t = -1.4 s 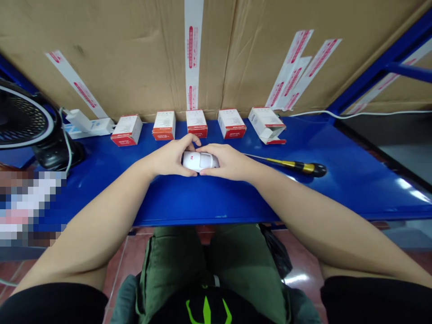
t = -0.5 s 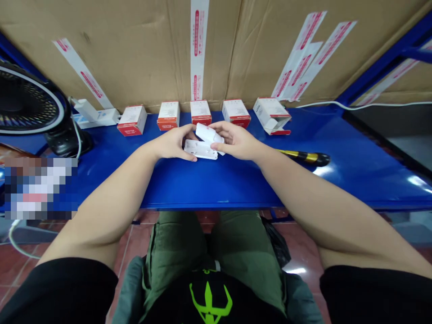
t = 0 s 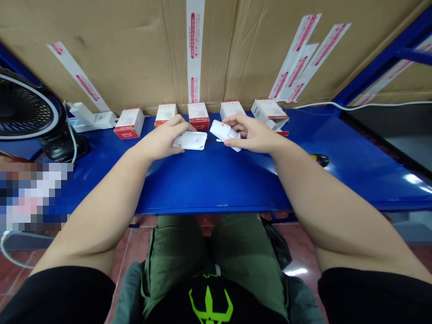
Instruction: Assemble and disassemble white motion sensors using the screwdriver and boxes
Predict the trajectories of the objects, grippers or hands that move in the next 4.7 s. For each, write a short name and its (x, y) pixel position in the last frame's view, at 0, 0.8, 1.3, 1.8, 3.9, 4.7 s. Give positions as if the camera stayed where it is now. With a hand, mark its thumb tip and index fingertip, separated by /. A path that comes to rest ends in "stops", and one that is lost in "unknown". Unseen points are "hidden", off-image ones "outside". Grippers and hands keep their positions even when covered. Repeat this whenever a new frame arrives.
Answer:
white sensor front cover: (225, 134) (228, 135) (230, 132) (233, 146) (226, 171) (226, 171)
white sensor back plate: (191, 140) (199, 140) (201, 142) (177, 120) (187, 169) (187, 168)
left hand: (181, 150)/(196, 133) (193, 138)/(201, 138) (196, 140)/(195, 147) (181, 130)/(172, 115) (174, 177)/(184, 156) (192, 177)/(205, 141)
right hand: (221, 146)/(218, 127) (223, 149)/(219, 128) (224, 146)/(223, 123) (229, 159)/(223, 140) unknown

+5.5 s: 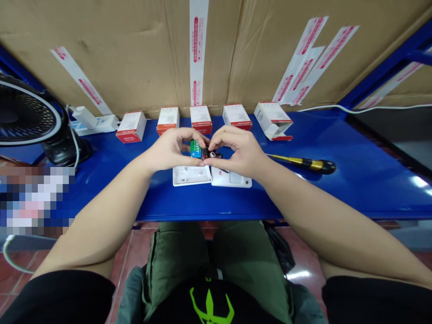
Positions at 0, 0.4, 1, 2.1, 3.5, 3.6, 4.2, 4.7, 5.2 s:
white sensor back plate: (192, 176) (192, 176) (192, 176) (193, 162) (208, 145) (208, 144) (208, 144) (205, 146) (208, 148)
red circuit board with battery: (205, 151) (199, 144) (196, 150) (179, 145) (204, 143) (204, 142) (204, 143) (204, 144) (207, 148)
left hand: (207, 167)/(203, 151) (209, 159)/(199, 142) (197, 162)/(200, 143) (177, 161)/(186, 135) (203, 159)/(207, 135) (202, 158)/(207, 133) (201, 160)/(203, 129) (206, 161)/(203, 134) (207, 162)/(205, 139)
right hand: (199, 166)/(209, 153) (208, 168)/(206, 149) (203, 162)/(204, 144) (198, 174)/(201, 144) (205, 154)/(212, 135) (205, 154)/(210, 135) (213, 148)/(215, 142) (215, 143)/(224, 147) (212, 144)/(212, 138)

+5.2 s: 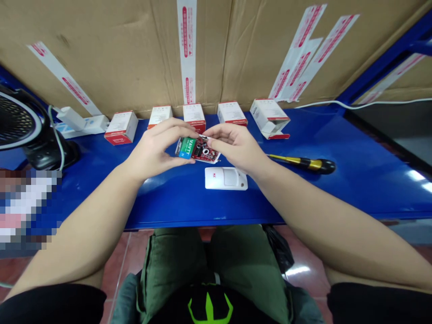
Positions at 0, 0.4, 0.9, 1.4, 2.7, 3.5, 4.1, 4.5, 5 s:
white sensor back plate: (198, 150) (200, 153) (200, 153) (199, 151) (199, 146) (200, 143) (198, 145) (165, 139) (166, 162)
red circuit board with battery: (198, 149) (199, 152) (199, 151) (199, 150) (199, 144) (200, 141) (198, 143) (165, 138) (166, 160)
small silver screw: hidden hidden hidden hidden hidden hidden hidden (193, 156) (202, 152)
left hand: (199, 165)/(196, 140) (201, 169)/(199, 142) (203, 169)/(197, 142) (198, 166)/(194, 139) (199, 161)/(191, 136) (193, 151)/(188, 136) (194, 141)/(186, 136) (157, 131)/(159, 132) (158, 155)/(162, 155)
right hand: (203, 146)/(204, 139) (203, 149)/(204, 143) (201, 147)/(203, 142) (202, 145)/(211, 139) (208, 138)/(209, 134) (208, 132)/(207, 131) (205, 136)/(206, 133) (208, 153)/(205, 156) (195, 155)/(190, 160)

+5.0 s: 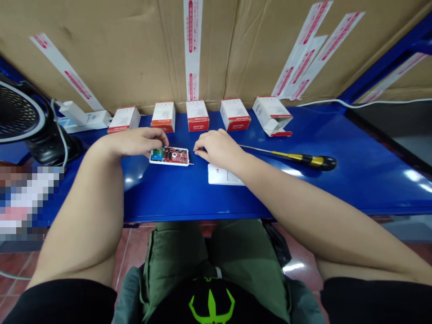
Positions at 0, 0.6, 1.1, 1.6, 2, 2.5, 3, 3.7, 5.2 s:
white sensor back plate: (169, 157) (185, 154) (192, 147) (196, 143) stops
red circuit board with battery: (169, 156) (185, 152) (192, 146) (196, 141) stops
small silver screw: (205, 148) (217, 142) (214, 144) (206, 142) (206, 138) (206, 141) (206, 142) hidden hidden
left hand: (162, 151)/(166, 151) (180, 164)/(183, 147) (189, 159)/(189, 137) (195, 157)/(191, 135) (200, 153)/(190, 134) (201, 155)/(192, 136) stops
right hand: (198, 151)/(193, 156) (209, 137)/(209, 138) (211, 144)/(213, 140) (206, 143)/(206, 146) (206, 140)/(206, 142) (208, 143)/(206, 147) stops

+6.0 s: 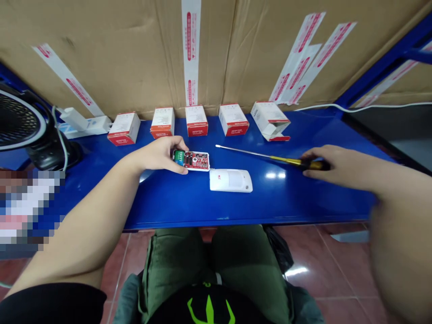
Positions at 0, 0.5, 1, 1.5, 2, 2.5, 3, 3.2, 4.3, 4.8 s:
white sensor back plate: (192, 162) (199, 167) stops
red circuit board with battery: (191, 160) (199, 166) stops
yellow and black screwdriver: (287, 161) (358, 98) (278, 54) (224, 67) (211, 70) (210, 74) (214, 69) (218, 78) (221, 92) (221, 89)
left hand: (187, 173)/(183, 156) (196, 181)/(195, 160) (204, 178)/(210, 162) (204, 176)/(207, 168) stops
right hand: (306, 169)/(303, 163) (367, 105)/(373, 83) outside/(311, 0) outside/(253, 7) (227, 3)/(220, 17) (195, 12)/(222, 3) outside/(200, 6) outside/(217, 18) (247, 8)/(215, 39) (226, 13)/(209, 35)

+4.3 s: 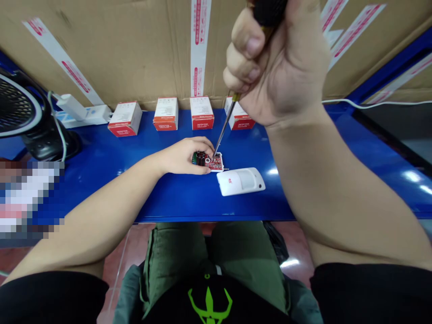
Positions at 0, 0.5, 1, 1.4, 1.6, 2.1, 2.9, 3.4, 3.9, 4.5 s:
white sensor front cover: (240, 181) (240, 181) (240, 181) (242, 185) (241, 190) (196, 145) (203, 149) (202, 151) (206, 145) (206, 142)
white sensor back plate: (207, 163) (208, 162) (198, 158) (198, 158) (198, 158) (198, 158) (207, 160) (206, 159) (209, 155) (209, 149)
red circuit board with battery: (207, 161) (208, 160) (202, 157) (196, 155) (196, 155) (196, 155) hidden hidden hidden hidden
yellow and black screwdriver: (244, 72) (250, 64) (280, 123) (282, 150) (295, 157) stops
left hand: (208, 171)/(212, 162) (209, 171)/(212, 162) (233, 197)/(236, 164) (232, 195)/(244, 176) (234, 204)/(242, 184) (192, 154)/(199, 139) (196, 160)/(205, 146) (197, 165)/(204, 145) (204, 166)/(205, 145) (201, 158)/(207, 136)
right hand: outside/(242, 3) outside (252, 133)/(258, 130) (253, 150)/(254, 153) (252, 146)/(251, 140) (224, 169)/(215, 144) (206, 166)/(206, 128) (207, 167)/(211, 143) (207, 163)/(213, 133) (211, 145)/(215, 133)

